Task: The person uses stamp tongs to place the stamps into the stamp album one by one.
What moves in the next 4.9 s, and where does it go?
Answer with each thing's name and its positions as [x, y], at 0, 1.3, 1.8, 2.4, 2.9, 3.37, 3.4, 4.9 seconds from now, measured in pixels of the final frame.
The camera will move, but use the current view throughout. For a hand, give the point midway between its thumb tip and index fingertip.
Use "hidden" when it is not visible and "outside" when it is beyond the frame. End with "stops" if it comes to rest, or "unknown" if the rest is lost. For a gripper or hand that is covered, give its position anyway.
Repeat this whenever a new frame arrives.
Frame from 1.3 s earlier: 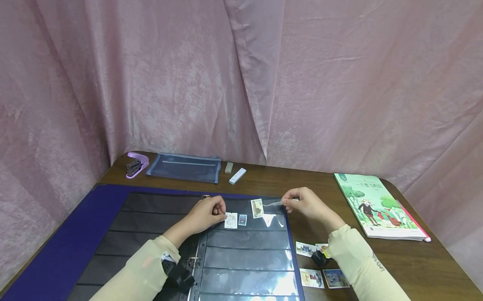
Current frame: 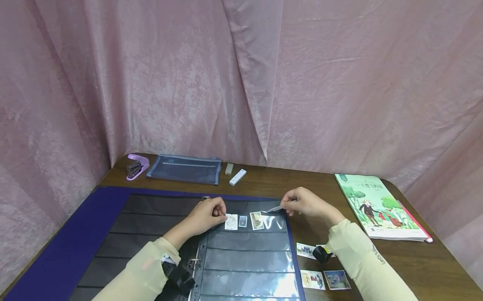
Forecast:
metal stamp tongs: [276, 208] [275, 209] [284, 208] [308, 219] [323, 237] [344, 235] [345, 235] [334, 250]
left hand: [223, 215] [223, 215] [223, 215] [225, 219] [226, 235] [220, 238] stops
right hand: [279, 207] [279, 206] [289, 206] [311, 217] [328, 235] [349, 236] [350, 235] [335, 247]

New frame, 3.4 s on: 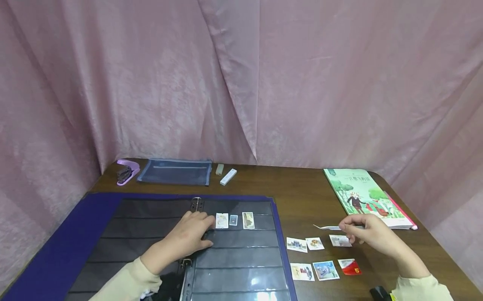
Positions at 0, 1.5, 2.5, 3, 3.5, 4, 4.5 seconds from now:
metal stamp tongs: [332, 227] [322, 242] [322, 235] [309, 226] [287, 220] [268, 216] [256, 215]
wide stamp with building picture: [297, 245] [297, 245] [297, 238] [284, 231] [262, 225] [244, 220] [233, 221]
right hand: [337, 227] [323, 239] [325, 232] [311, 224] [290, 217] [270, 213] [257, 213]

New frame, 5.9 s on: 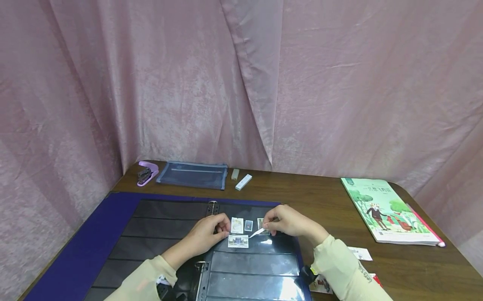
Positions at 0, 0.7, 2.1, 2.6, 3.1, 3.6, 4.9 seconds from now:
metal stamp tongs: [260, 231] [262, 230] [305, 223] [329, 232] [348, 246] [350, 250] [357, 250]
right hand: [261, 227] [265, 225] [310, 223] [336, 233] [355, 246] [359, 252] [358, 251]

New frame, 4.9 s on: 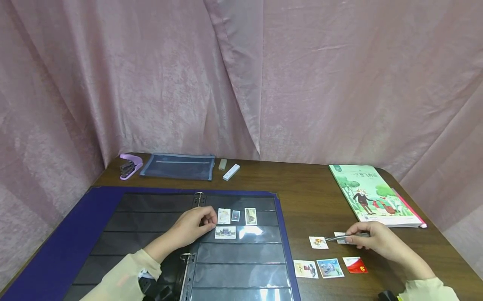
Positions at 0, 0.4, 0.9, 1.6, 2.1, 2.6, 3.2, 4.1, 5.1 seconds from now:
metal stamp tongs: [343, 237] [344, 237] [349, 241] [343, 239] [344, 240] [339, 241] [329, 243] [323, 241] [321, 228]
white stamp with orange picture: [318, 242] [318, 242] [318, 242] [317, 243] [317, 243] [313, 243] [303, 246] [298, 246] [295, 233]
right hand: [344, 238] [345, 236] [351, 240] [345, 240] [347, 240] [342, 241] [333, 242] [323, 241] [323, 228]

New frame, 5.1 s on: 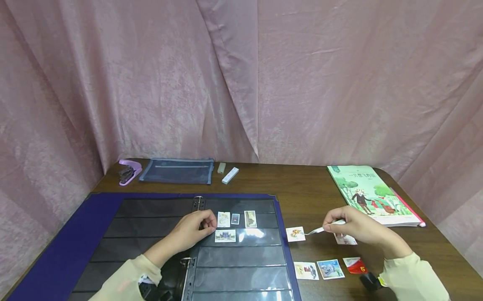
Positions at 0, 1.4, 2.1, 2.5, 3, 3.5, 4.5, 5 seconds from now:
metal stamp tongs: [321, 229] [279, 213] [270, 213] [270, 215] [271, 217] [270, 223] stops
white stamp with orange picture: [295, 234] [255, 217] [249, 225] [248, 225] [248, 225] [248, 231] stops
right hand: [322, 229] [281, 212] [271, 213] [271, 214] [271, 217] stops

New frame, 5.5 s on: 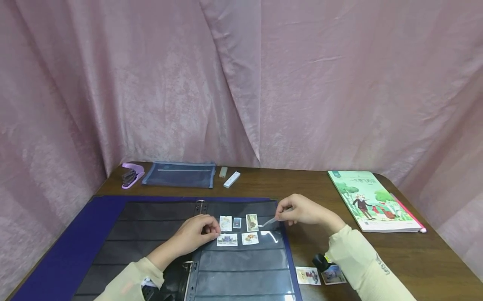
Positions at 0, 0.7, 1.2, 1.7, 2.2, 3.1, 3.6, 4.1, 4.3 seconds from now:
metal stamp tongs: [272, 221] [295, 217] [310, 222] [332, 234] [364, 241] [383, 247] [375, 240] stops
right hand: [274, 218] [297, 216] [313, 221] [336, 233] [364, 241] [386, 246] [377, 240] stops

